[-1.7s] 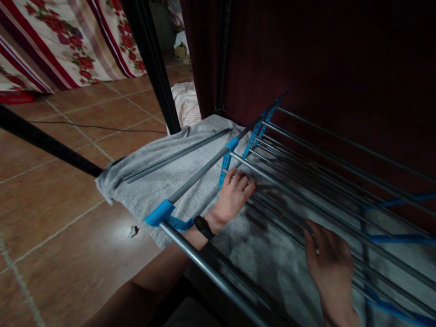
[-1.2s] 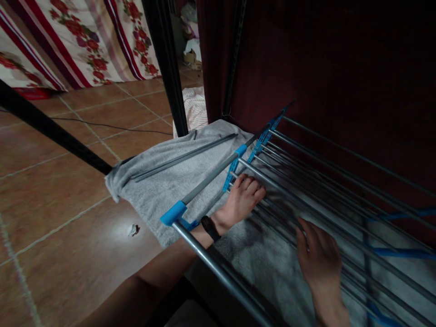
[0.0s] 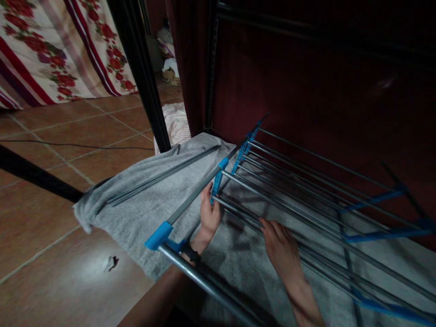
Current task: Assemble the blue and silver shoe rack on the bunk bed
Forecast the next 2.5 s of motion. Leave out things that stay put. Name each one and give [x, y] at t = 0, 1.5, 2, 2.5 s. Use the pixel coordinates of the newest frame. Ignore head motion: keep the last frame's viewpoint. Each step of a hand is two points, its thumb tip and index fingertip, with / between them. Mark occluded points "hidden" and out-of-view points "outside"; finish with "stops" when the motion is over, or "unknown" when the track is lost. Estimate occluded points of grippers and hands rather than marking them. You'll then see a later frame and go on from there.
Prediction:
thin silver metal rod: [272, 232] [273, 238] [270, 247] [265, 245]
left hand: [217, 197]/[213, 184] [218, 211]/[212, 211] [219, 219]/[216, 213] [224, 220]/[219, 213]
right hand: [265, 232]/[259, 221] [321, 262]/[312, 249] [309, 276]/[302, 267] [299, 273]/[294, 264]

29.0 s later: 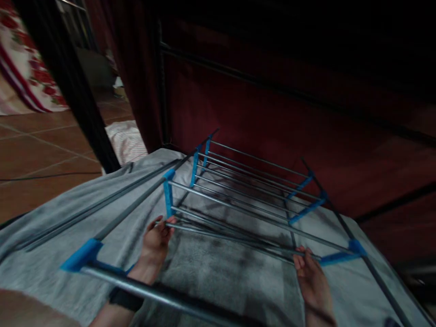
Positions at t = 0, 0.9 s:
left hand: [167, 224]/[163, 218] [179, 230]/[174, 223]

